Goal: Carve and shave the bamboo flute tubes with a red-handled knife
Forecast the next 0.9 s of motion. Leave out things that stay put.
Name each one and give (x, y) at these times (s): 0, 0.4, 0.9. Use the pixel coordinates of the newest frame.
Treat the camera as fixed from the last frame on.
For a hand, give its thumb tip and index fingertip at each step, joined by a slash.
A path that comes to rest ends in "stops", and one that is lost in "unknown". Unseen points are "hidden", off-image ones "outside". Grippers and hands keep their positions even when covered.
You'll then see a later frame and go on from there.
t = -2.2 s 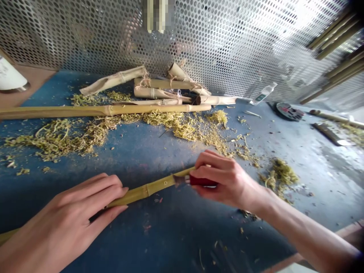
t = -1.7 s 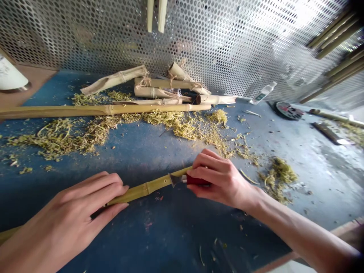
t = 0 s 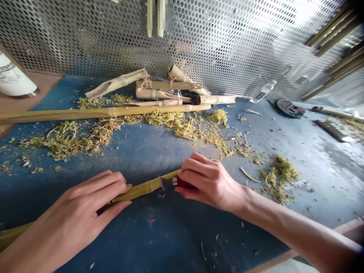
red-handled knife: (183, 182) (192, 178) (192, 179)

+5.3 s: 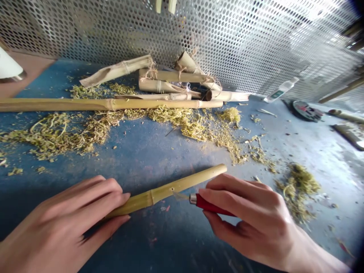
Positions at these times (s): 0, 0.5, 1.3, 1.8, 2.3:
red-handled knife: (210, 205) (191, 208) (198, 187) (205, 214) (213, 248)
right hand: (210, 202)/(201, 203) (205, 231)/(195, 231) (202, 178)/(197, 192) unknown

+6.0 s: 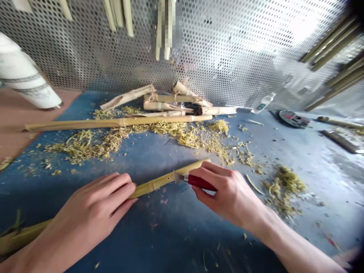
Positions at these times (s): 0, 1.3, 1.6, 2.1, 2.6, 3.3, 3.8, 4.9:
red-handled knife: (199, 182) (182, 191) (189, 189) (193, 187) (188, 186) (189, 192) stops
right hand: (197, 182)/(189, 180) (180, 179)/(188, 195) (186, 174)/(193, 194) (189, 179)/(186, 181) (185, 181)/(182, 182) (194, 188)/(178, 187) (198, 186)/(182, 185) (188, 192)/(185, 192)

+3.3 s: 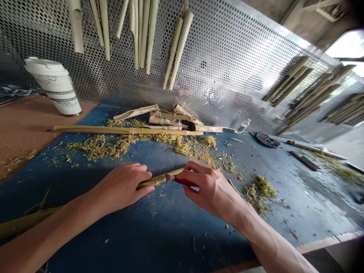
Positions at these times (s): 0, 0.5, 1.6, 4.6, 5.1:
red-handled knife: (185, 182) (185, 181) (184, 184) (214, 175) (214, 175)
right hand: (188, 183)/(176, 182) (191, 181)/(179, 180) (183, 187)/(181, 187) (180, 126)/(179, 121) (181, 140)/(182, 145)

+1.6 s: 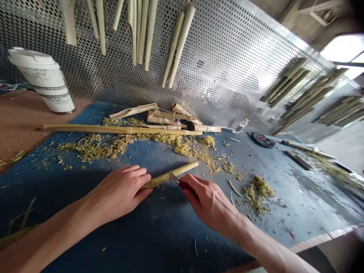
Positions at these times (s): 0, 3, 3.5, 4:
red-handled knife: (185, 186) (215, 176) (215, 176) hidden
right hand: (184, 189)/(182, 189) (179, 126)/(179, 120) (182, 141)/(183, 145) unknown

